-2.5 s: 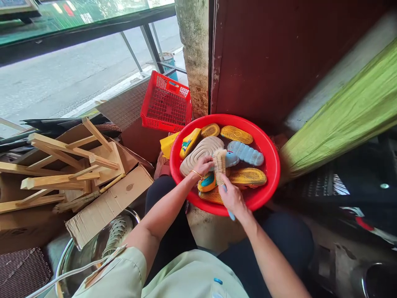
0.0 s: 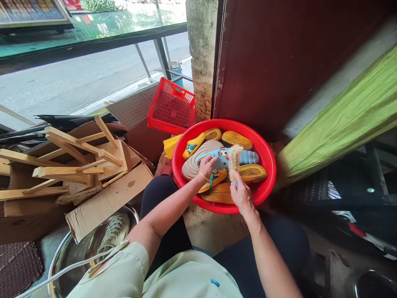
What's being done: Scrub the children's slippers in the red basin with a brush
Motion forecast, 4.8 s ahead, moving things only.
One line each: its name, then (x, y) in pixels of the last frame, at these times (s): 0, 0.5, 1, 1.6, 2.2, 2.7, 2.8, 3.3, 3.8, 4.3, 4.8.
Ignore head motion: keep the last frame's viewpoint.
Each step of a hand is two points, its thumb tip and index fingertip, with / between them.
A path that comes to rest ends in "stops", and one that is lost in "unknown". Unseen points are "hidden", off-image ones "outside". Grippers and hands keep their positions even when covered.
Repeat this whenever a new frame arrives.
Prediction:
scrub brush with blue handle: (235, 171) (235, 166) (238, 168) (241, 171) (224, 180) (227, 173) (222, 175) (226, 171) (225, 173) (224, 174) (226, 171)
light blue cartoon slipper: (219, 158) (218, 158) (214, 182) (214, 172) (205, 179) (212, 176) (210, 175) (217, 175) (217, 177) (206, 177) (207, 178)
left hand: (219, 158)/(218, 161) (219, 160)/(218, 161) (225, 173)/(214, 177) (215, 169)/(217, 167) (224, 195)/(221, 190) (219, 183)/(210, 180) (216, 180)/(209, 177) (219, 186)/(213, 184) (218, 187)/(213, 184) (205, 167)/(201, 166) (208, 164)/(203, 166)

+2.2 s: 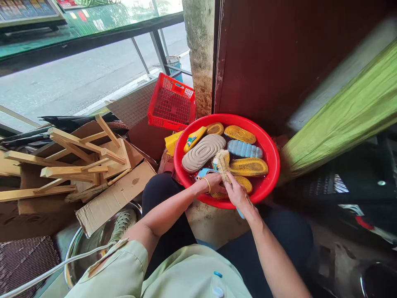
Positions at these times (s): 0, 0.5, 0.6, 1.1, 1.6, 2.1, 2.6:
scrub brush with blue handle: (226, 175) (230, 168) (224, 170) (229, 167) (228, 168) (226, 169) (229, 166)
light blue cartoon slipper: (207, 175) (214, 171) (213, 171) (219, 170) (220, 173) (209, 173) (209, 174)
left hand: (227, 190)/(224, 186) (221, 178)/(213, 176) (218, 175)/(211, 173) (222, 182)/(216, 180) (220, 183)/(215, 180) (207, 162)/(203, 162) (209, 160)/(205, 162)
right hand: (227, 183)/(224, 172) (228, 175)/(228, 164) (225, 180)/(222, 169) (229, 178)/(227, 168) (230, 180)/(227, 170) (227, 178)/(224, 170) (228, 176)/(226, 166)

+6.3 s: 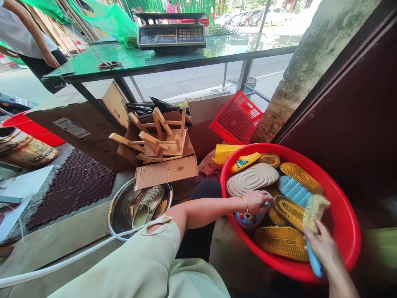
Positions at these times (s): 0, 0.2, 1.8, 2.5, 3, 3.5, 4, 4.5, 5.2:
scrub brush with blue handle: (311, 229) (308, 235) hidden (318, 238) (331, 223) (291, 221) (293, 213) (272, 219) (295, 219)
light blue cartoon slipper: (251, 214) (254, 207) (256, 215) stops
light blue cartoon slipper: (297, 192) (297, 192) (297, 192) (307, 195) (303, 188) (271, 199) (275, 195) (280, 205) (275, 207)
left hand: (267, 209)/(272, 211) (271, 219)/(272, 226) (289, 204)/(293, 202) (289, 194)/(299, 180) (285, 197)/(293, 169) (257, 210)/(260, 182) (264, 205)/(266, 180) (259, 209)/(262, 191) (258, 215)/(275, 211)
right hand: (303, 224)/(311, 217) (304, 232)/(303, 223) unknown

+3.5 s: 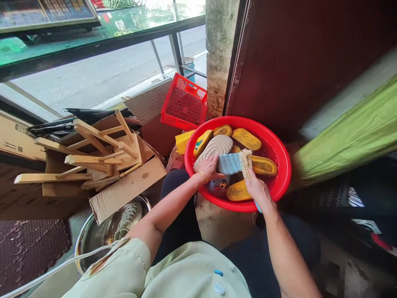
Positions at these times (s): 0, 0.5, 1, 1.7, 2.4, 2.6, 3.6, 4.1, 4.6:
scrub brush with blue handle: (248, 172) (249, 166) (235, 178) (248, 169) (231, 159) (238, 164) (231, 176) (235, 168) (235, 177)
light blue cartoon slipper: (231, 163) (233, 158) (238, 164) (233, 167) (223, 162) (223, 164) (216, 150) (231, 150) (229, 145)
left hand: (224, 177)/(219, 153) (227, 170)/(223, 149) (225, 175)/(223, 160) (224, 180)/(234, 171) (226, 158)/(225, 149) (222, 156)/(222, 147) (212, 140)/(209, 138) (228, 152)/(233, 153) (227, 149)/(227, 147)
right hand: (245, 179)/(246, 168) (247, 174)/(248, 164) (237, 184)/(234, 172) (243, 172)/(250, 164) (235, 173)/(235, 161) (244, 177)/(241, 165) (240, 189)/(235, 178) (232, 167)/(231, 162) (242, 189)/(236, 178)

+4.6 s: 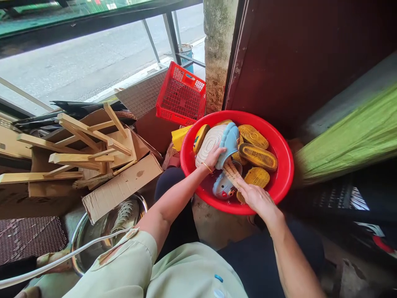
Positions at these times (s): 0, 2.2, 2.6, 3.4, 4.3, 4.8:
scrub brush with blue handle: (234, 177) (280, 168) (284, 168) (244, 162) (233, 173) (239, 177)
light blue cartoon slipper: (228, 144) (254, 169) stops
yellow clog with dark blue insole: (258, 156) (258, 156) (265, 156) (238, 162) (221, 148) (230, 157)
left hand: (226, 148)/(226, 144) (261, 156)/(254, 151) (255, 165)/(261, 146) (237, 167)/(233, 159) (219, 141)/(224, 147) (233, 156)/(234, 155)
right hand: (241, 190)/(235, 178) (278, 177)/(280, 167) (278, 177)/(281, 166) (247, 178)/(244, 164) (235, 189)/(231, 176) (236, 172)/(231, 166)

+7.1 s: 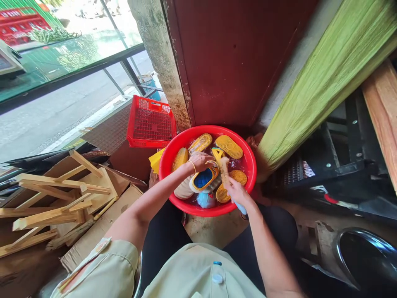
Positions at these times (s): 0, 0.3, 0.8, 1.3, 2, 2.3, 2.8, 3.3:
scrub brush with blue handle: (228, 182) (224, 185) (226, 185) (229, 188) (230, 188) (221, 174) (218, 173) (214, 171)
yellow clog with white trim: (200, 143) (200, 143) (200, 143) (200, 143) (206, 132) (200, 162) (197, 163) (198, 169)
left hand: (212, 166)/(213, 162) (206, 178)/(209, 166) (211, 175)/(210, 166) (198, 151)/(195, 142) (206, 147)/(200, 133) (205, 170)/(208, 165) (203, 176)/(203, 168) (198, 173)/(201, 168)
right hand: (226, 185)/(225, 178) (224, 192)/(221, 183) (226, 192)/(224, 182) (228, 192)/(227, 184) (228, 191)/(227, 183) (220, 185)/(220, 174) (223, 186)/(219, 174) (215, 181)/(215, 172)

